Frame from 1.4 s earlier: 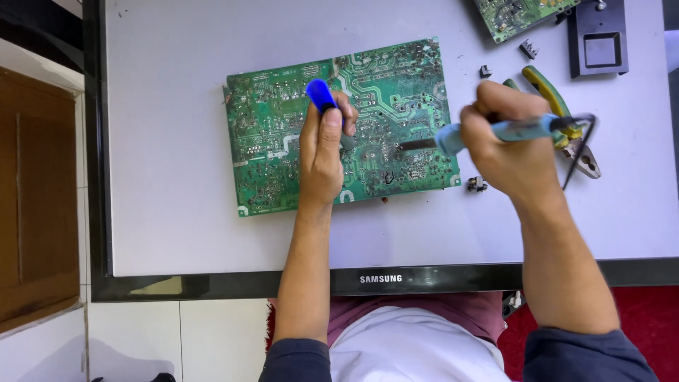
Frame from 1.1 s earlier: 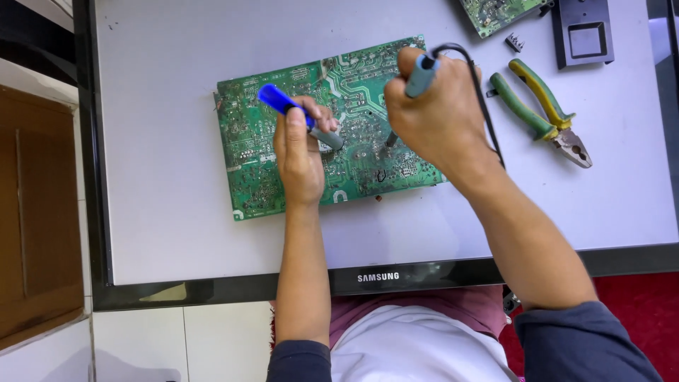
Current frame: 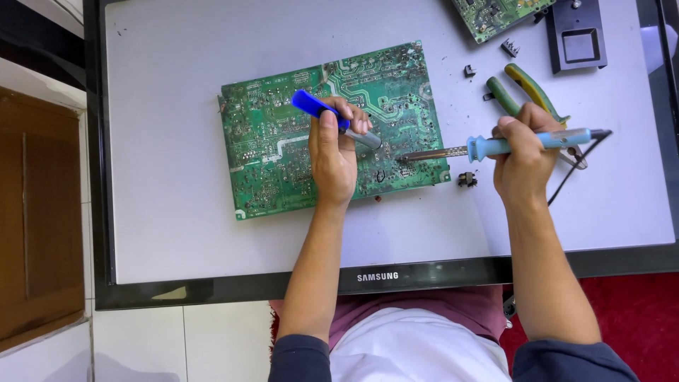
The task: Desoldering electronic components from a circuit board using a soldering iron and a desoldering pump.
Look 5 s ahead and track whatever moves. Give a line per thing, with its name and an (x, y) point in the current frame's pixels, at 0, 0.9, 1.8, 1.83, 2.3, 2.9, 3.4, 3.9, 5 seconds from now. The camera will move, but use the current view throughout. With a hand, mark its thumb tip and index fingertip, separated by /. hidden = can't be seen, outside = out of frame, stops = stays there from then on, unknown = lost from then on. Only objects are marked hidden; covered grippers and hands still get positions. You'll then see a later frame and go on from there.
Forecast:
light blue soldering iron: (496, 146) (507, 150) (475, 128) (469, 126) (369, 105) (489, 121) (489, 126) (486, 136) (475, 113)
blue and silver desoldering pump: (337, 120) (339, 118) (310, 120) (311, 119) (271, 128) (262, 129) (280, 133) (272, 131) (272, 129)
left hand: (329, 116)/(349, 119) (364, 122)/(366, 121) (310, 123)/(329, 133) (312, 121)/(331, 129) (269, 125)/(286, 127) (254, 125)/(275, 128) (279, 133)/(299, 137) (267, 129)/(288, 133) (265, 124)/(288, 129)
right hand: (502, 120)/(524, 148) (521, 127)/(541, 153) (471, 106)/(505, 126) (466, 104)/(499, 123) (372, 105)/(375, 114) (489, 92)/(515, 105) (496, 98)/(514, 122) (496, 108)/(514, 133) (478, 85)/(487, 93)

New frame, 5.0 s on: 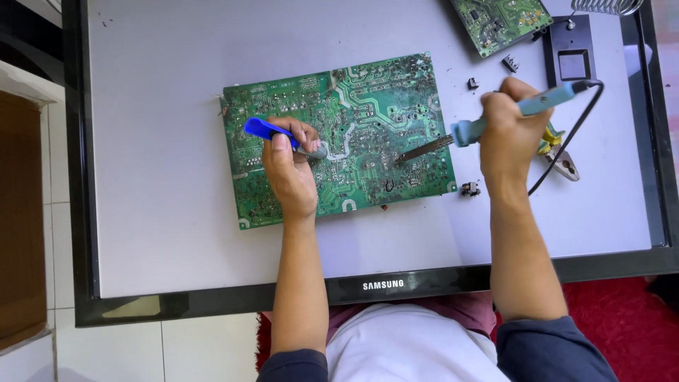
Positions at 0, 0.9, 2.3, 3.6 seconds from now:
light blue soldering iron: (484, 127) (507, 141) (492, 147) (500, 140)
blue and silver desoldering pump: (286, 139) (335, 145) (320, 156) (307, 145)
left hand: (279, 134)/(302, 139) (330, 143)/(348, 151) (316, 169)/(337, 164) (288, 141)/(315, 145)
right hand: (488, 101)/(497, 109) (525, 117)/(535, 144) (503, 118)/(517, 147) (523, 104)/(526, 136)

